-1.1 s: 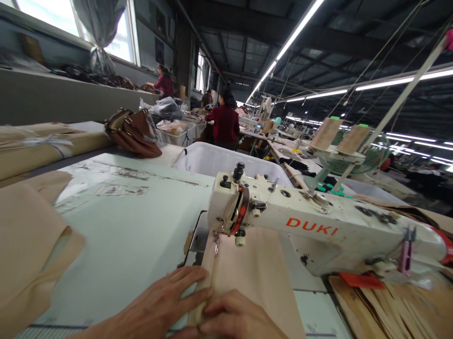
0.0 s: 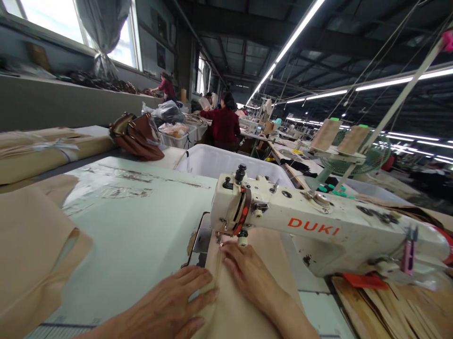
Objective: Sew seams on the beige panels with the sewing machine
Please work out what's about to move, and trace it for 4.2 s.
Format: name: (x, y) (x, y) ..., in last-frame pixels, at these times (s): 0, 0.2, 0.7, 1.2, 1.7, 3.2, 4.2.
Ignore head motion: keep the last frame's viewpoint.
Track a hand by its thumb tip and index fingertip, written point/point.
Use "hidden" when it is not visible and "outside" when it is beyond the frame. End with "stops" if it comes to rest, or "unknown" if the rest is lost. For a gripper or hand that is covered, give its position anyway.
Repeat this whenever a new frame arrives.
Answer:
beige panel with zipper: (248, 292) (247, 294) (249, 295) (255, 291) (255, 281) (249, 251) (251, 253)
left hand: (199, 321)/(222, 300) (194, 313)/(221, 295) (196, 321)/(220, 302) (194, 323)/(221, 304) (191, 322)/(219, 298) (206, 291)/(225, 256) (213, 280)/(226, 250)
right hand: (230, 259)/(221, 249) (229, 246)/(224, 243) (227, 236)/(226, 234) (227, 289)/(218, 270) (232, 284)/(219, 264) (235, 262)/(218, 249) (236, 242)/(229, 238)

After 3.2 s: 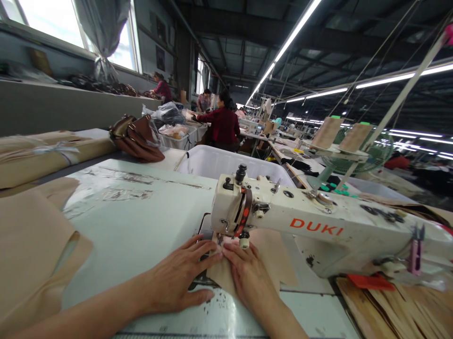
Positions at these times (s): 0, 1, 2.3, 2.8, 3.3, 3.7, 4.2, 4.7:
beige panel with zipper: (251, 252) (253, 254) (255, 295) (254, 289) (255, 292) (254, 292) (252, 303) outside
left hand: (208, 294)/(227, 257) (215, 283)/(228, 252) (210, 295)/(223, 255) (209, 288)/(222, 249) (211, 288)/(226, 249) (211, 287)/(224, 249) (209, 283)/(224, 249) outside/(155, 309)
right hand: (237, 264)/(220, 251) (238, 244)/(231, 240) (231, 268)/(223, 245) (228, 265)/(225, 242) (228, 264)/(225, 242) (229, 263)/(225, 241) (227, 262)/(225, 240) (270, 297)/(271, 280)

